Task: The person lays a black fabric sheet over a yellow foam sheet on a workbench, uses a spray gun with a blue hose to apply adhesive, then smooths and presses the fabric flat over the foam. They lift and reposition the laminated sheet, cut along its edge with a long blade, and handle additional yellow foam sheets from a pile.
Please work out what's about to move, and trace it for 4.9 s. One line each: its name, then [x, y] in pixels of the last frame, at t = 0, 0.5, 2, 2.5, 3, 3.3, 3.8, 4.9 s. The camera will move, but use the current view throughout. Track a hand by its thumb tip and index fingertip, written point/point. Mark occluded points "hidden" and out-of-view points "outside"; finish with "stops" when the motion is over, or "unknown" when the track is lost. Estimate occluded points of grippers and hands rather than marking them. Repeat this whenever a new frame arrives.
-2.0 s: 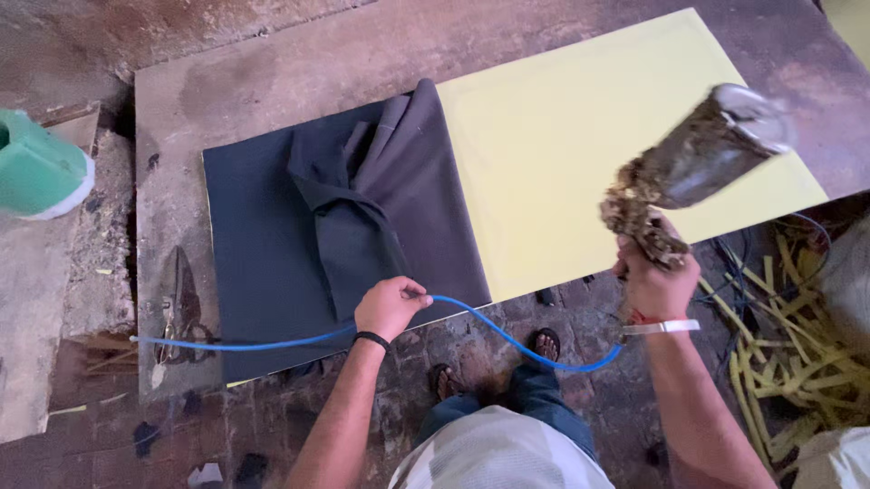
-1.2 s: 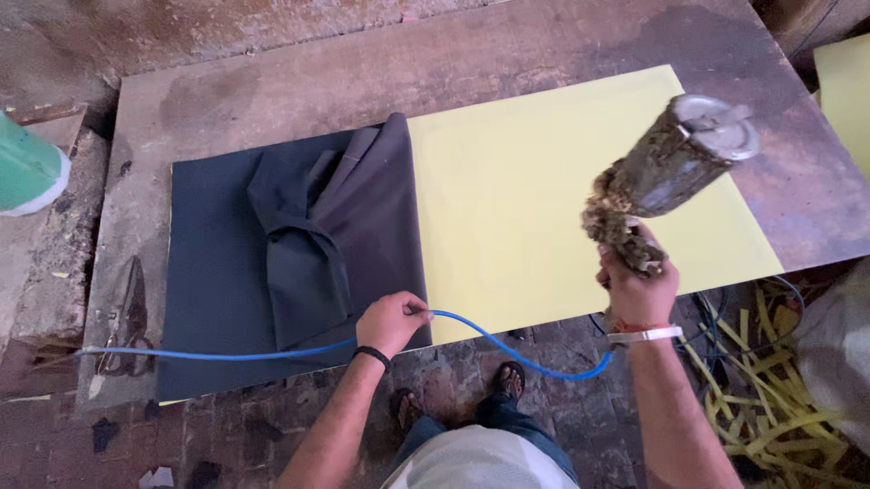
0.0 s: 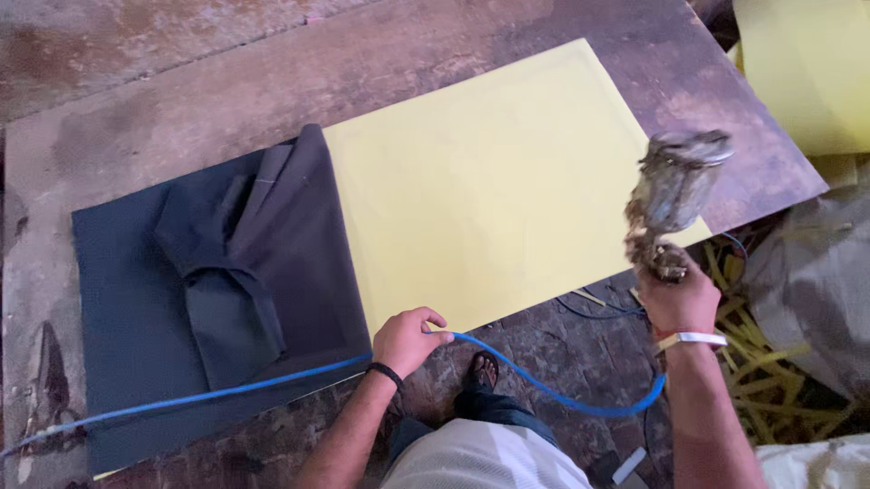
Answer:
metal spray gun: [666, 215] [671, 140] [745, 260] [535, 261] [457, 255] [294, 201] outside outside
blue air hose: [449, 334] [439, 312] [473, 380] outside outside [61, 488] outside outside
black fabric sheet: [224, 292] [224, 292] [224, 292] [224, 292] [224, 292] [224, 292] [224, 292] [255, 299]
left hand: [449, 338]/[440, 328] [430, 321]/[418, 318] [460, 376]/[450, 360] [302, 451]/[297, 437] [222, 472]/[219, 456] [134, 465]/[131, 455] [57, 394]/[45, 368] [79, 349]/[74, 331]
right hand: [641, 264]/[660, 253] [627, 194]/[636, 182] [701, 310]/[712, 289] [508, 314]/[517, 300] [444, 306]/[450, 298] [289, 251]/[296, 239] [25, 362]/[43, 320] [305, 346]/[346, 342]

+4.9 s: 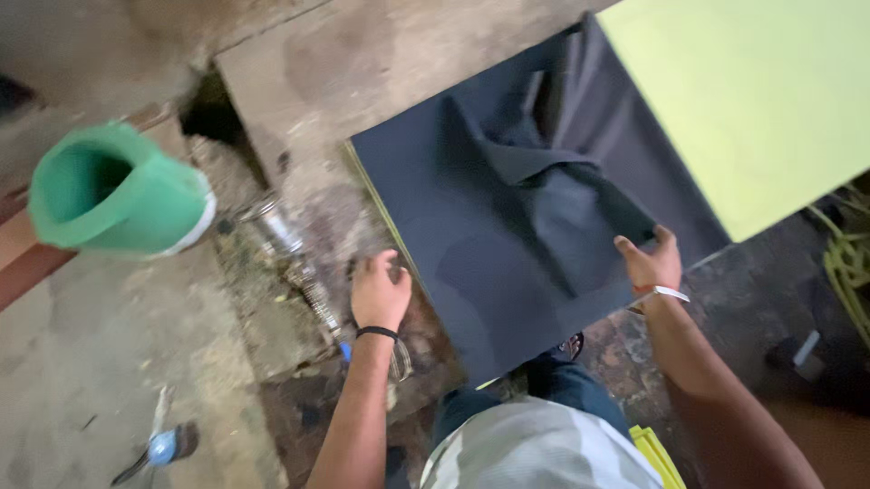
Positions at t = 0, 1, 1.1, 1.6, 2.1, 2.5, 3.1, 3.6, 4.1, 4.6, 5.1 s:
black fabric sheet: [537, 204] [540, 180] [537, 183] [537, 193] [564, 176] [549, 198] [557, 202] [546, 204] [589, 199] [742, 156] [842, 121]
left hand: [402, 269]/[391, 252] [505, 252]/[516, 250] [470, 258]/[475, 249] [521, 165]/[473, 159] [449, 172]/[463, 150] [463, 198]/[467, 197] [470, 175]/[485, 165] [491, 164]/[514, 164] [548, 150]/[546, 133] [822, 56]/[802, 46] outside
right hand: [617, 238]/[655, 230] [546, 247]/[536, 240] [544, 244]/[532, 237] [526, 278]/[530, 233] [656, 229]/[654, 211] [590, 302]/[576, 262] [638, 285]/[624, 266] [605, 315]/[587, 293] [796, 203]/[781, 176] outside outside

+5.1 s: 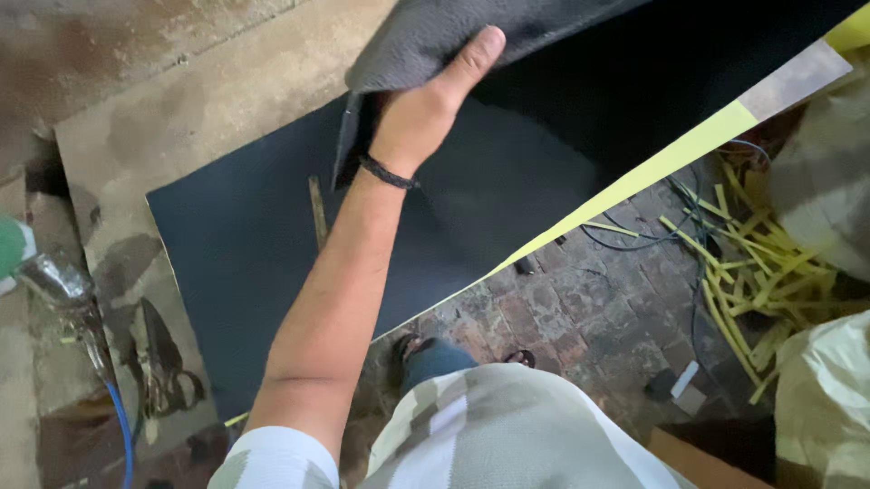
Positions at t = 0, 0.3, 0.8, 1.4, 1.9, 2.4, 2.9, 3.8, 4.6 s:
black fabric sheet: [455, 183] [454, 177] [484, 169] [521, 143] [577, 115] [566, 112] [581, 66] [562, 63] [513, 87]
left hand: [492, 49]/[489, 24] [502, 218]/[487, 198] [545, 263]/[535, 242] [548, 155]/[541, 151] [592, 64]/[581, 51] [614, 59]/[602, 54] [638, 7]/[625, 9] [654, 12]/[640, 22] [492, 160]/[452, 152]
right hand: [796, 18]/[801, 10] [787, 24]/[787, 21] [853, 75]/[851, 75] [779, 108]/[777, 107] [738, 114]/[739, 113] [730, 121]/[740, 117] [514, 235]/[497, 205] [640, 111]/[651, 91] outside

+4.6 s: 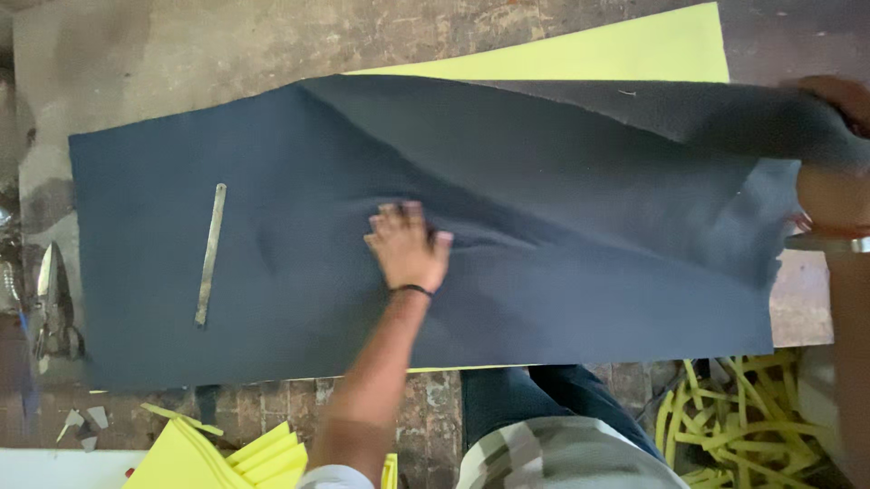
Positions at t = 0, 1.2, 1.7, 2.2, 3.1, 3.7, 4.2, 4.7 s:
black fabric sheet: [421, 231] [423, 241] [429, 242] [456, 222] [457, 206] stops
left hand: [447, 233]/[407, 203] [492, 195]/[476, 149] [450, 127]/[432, 90] [602, 177]/[600, 120] [705, 64]/[724, 21] [653, 90]/[672, 48] [666, 60]/[678, 13] [661, 155]/[671, 102]
right hand: [768, 112]/[762, 93] [778, 92]/[784, 79] [761, 65]/[782, 69] [730, 51]/[759, 42] [578, 222]/[597, 171] [639, 120]/[672, 73] [654, 144]/[718, 117] [692, 319]/[772, 326]

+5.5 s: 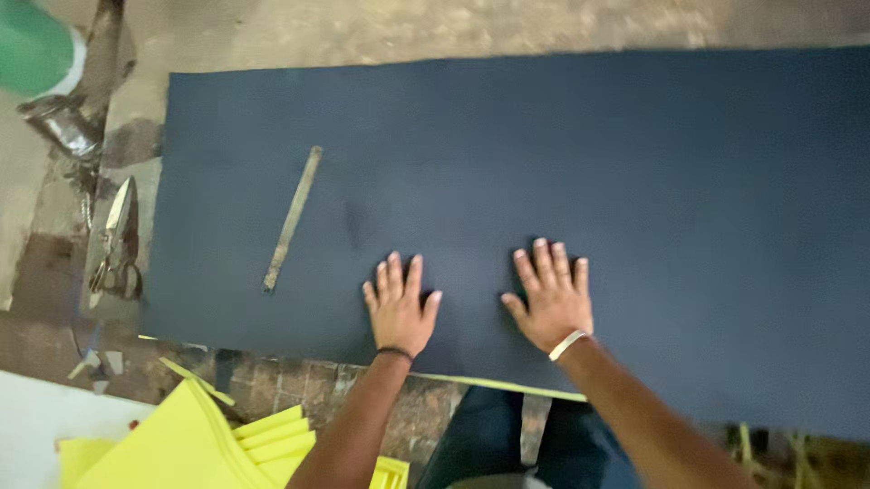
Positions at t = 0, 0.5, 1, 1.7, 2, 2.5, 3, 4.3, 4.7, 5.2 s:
long metal blade: [294, 219] [298, 195] [600, 143] [769, 32] [734, 42] [822, 50] outside [656, 256] [453, 361] [403, 363]
left hand: [438, 293]/[417, 259] [293, 244]/[280, 234] [593, 211]/[589, 199] [756, 113]/[718, 68] [748, 117]/[712, 74] [744, 120]/[710, 78] [869, 139]/[858, 91] [577, 297]/[558, 267] [448, 350]/[446, 338] [457, 393]/[458, 379]
right hand: [505, 295]/[523, 251] [452, 226]/[466, 184] [593, 242]/[590, 230] [814, 47]/[807, 42] [780, 62]/[761, 56] outside/[861, 52] outside [688, 305]/[689, 288] [509, 332]/[501, 316] [457, 329]/[449, 317]

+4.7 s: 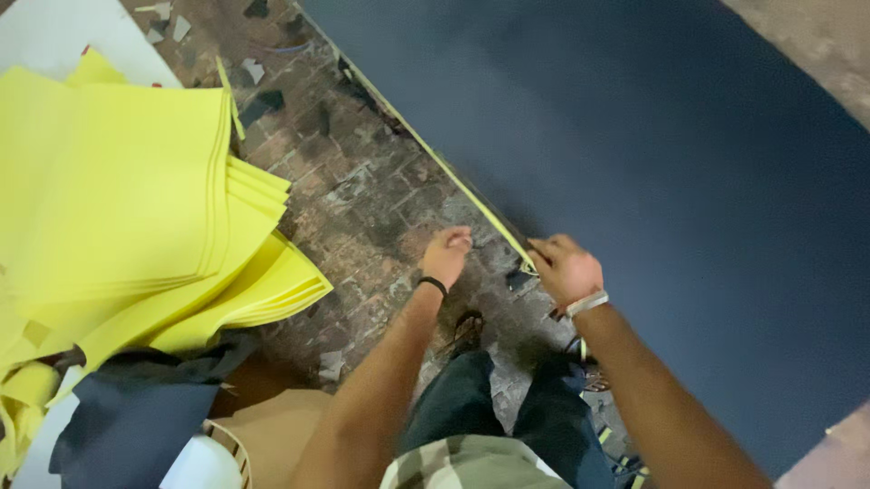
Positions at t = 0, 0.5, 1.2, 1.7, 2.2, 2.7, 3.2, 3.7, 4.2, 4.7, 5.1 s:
long metal blade: [496, 217] [473, 188] [529, 258] [562, 303] [591, 350] [643, 413] [583, 274] [511, 163] [459, 79] [468, 41] outside
thin yellow foam strip: [476, 204] [476, 204] [476, 204] [476, 204] [503, 251] [476, 268] [373, 229] [304, 220] [356, 216] hidden hidden
left hand: [468, 232]/[472, 225] [440, 270]/[447, 263] [485, 261]/[492, 255] [510, 251]/[513, 250] [505, 244]/[504, 247] [470, 253]/[470, 256] [382, 227]/[384, 230] [285, 209]/[286, 203] [300, 118]/[310, 115] [382, 47]/[388, 29] [359, 23]/outside
right hand: [532, 253]/[533, 240] [498, 217]/[498, 205] [555, 289]/[558, 279] [590, 345]/[594, 332] [619, 389]/[621, 372] [664, 480]/[659, 452] [604, 348]/[614, 339] [539, 237]/[545, 224] [464, 137]/[475, 133] [462, 79]/[469, 80] [447, 18]/[456, 21]

